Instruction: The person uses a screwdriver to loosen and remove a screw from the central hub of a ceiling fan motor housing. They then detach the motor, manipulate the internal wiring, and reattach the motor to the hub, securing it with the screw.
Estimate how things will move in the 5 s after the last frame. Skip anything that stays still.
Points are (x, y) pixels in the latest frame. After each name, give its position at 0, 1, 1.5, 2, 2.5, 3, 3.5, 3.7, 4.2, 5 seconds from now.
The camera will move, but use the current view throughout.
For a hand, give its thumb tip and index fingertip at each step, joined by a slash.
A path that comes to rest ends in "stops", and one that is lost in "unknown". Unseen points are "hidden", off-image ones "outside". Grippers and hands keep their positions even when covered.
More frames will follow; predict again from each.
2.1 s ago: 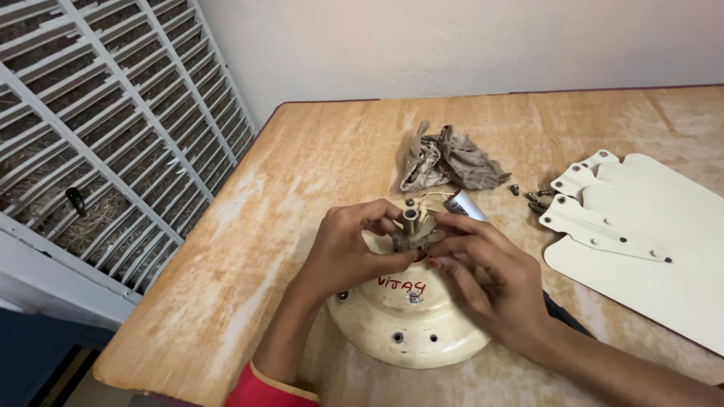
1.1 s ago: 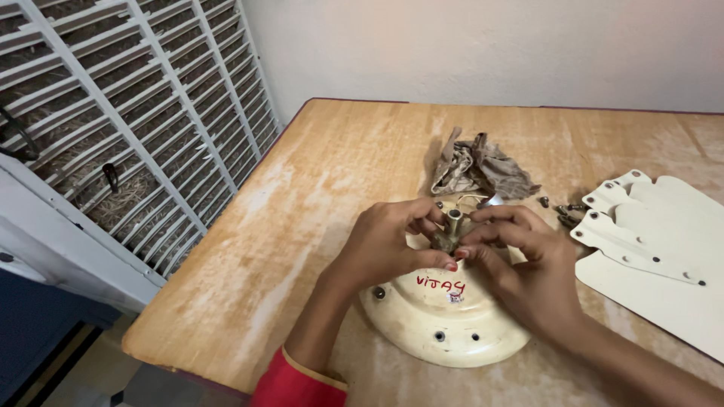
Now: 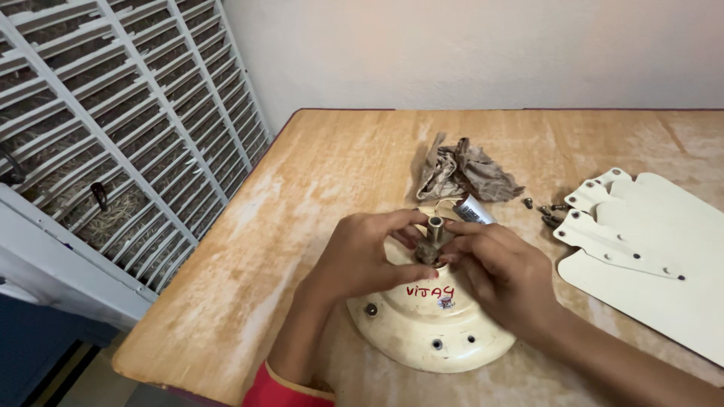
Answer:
black-handled screwdriver: (579, 312) (579, 312) (579, 312) (579, 312) (579, 312) (579, 312) (561, 312) (562, 311) (538, 267) (514, 311)
fan hub connector bracket: (434, 244) (444, 244) (447, 239) stops
left hand: (430, 276)/(427, 223) (439, 261)/(428, 248) (439, 259)/(423, 247) (440, 257)/(421, 249) stops
right hand: (457, 259)/(456, 248) (457, 262)/(457, 249) (458, 259)/(465, 232) (458, 257)/(463, 237) (455, 257)/(462, 240) (461, 255)/(470, 231) (566, 323)/(584, 310) (565, 333)/(592, 329) (547, 300)/(557, 268) (543, 335)/(536, 309)

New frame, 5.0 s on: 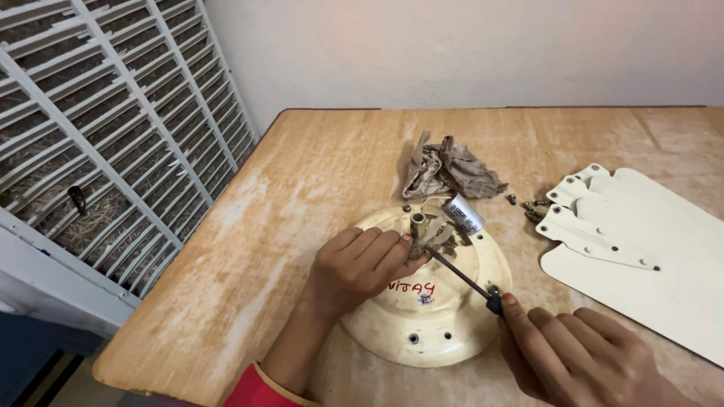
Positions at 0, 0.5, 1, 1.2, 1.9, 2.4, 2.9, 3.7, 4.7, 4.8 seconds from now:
black-handled screwdriver: (494, 303) (491, 304) (490, 302) (488, 301) (488, 296) (495, 289) stops
right hand: (523, 325)/(516, 300) (519, 337)/(516, 310) (527, 346)/(508, 310) (530, 350)/(502, 311) (539, 349)/(504, 303) (526, 333)/(504, 292) (502, 325)/(506, 298) (507, 314)/(521, 290) (512, 313)/(510, 284) (514, 314)/(511, 282)

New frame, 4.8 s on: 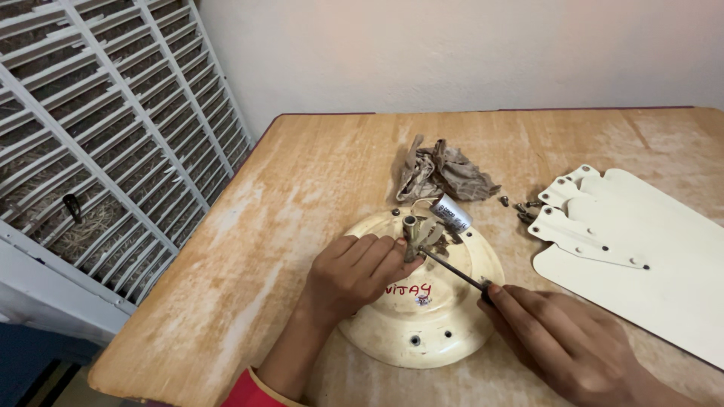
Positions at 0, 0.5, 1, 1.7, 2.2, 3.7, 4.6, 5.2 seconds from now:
right hand: (504, 315)/(500, 283) (491, 316)/(496, 290) (493, 304)/(507, 292) (494, 307)/(500, 292) (493, 305)/(499, 293) (504, 331)/(490, 290) (516, 323)/(491, 287) (523, 328)/(493, 300)

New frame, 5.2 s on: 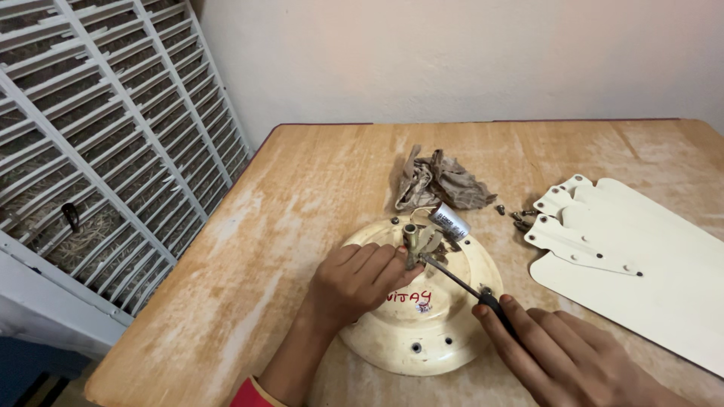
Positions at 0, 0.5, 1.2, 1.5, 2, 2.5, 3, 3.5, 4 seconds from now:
right hand: (522, 337)/(492, 309) (517, 344)/(493, 304) (512, 341)/(491, 305) (516, 346)/(493, 308) (518, 329)/(489, 299) (504, 330)/(494, 299) (509, 327)/(497, 297) (501, 338)/(496, 305) (499, 322)/(500, 291)

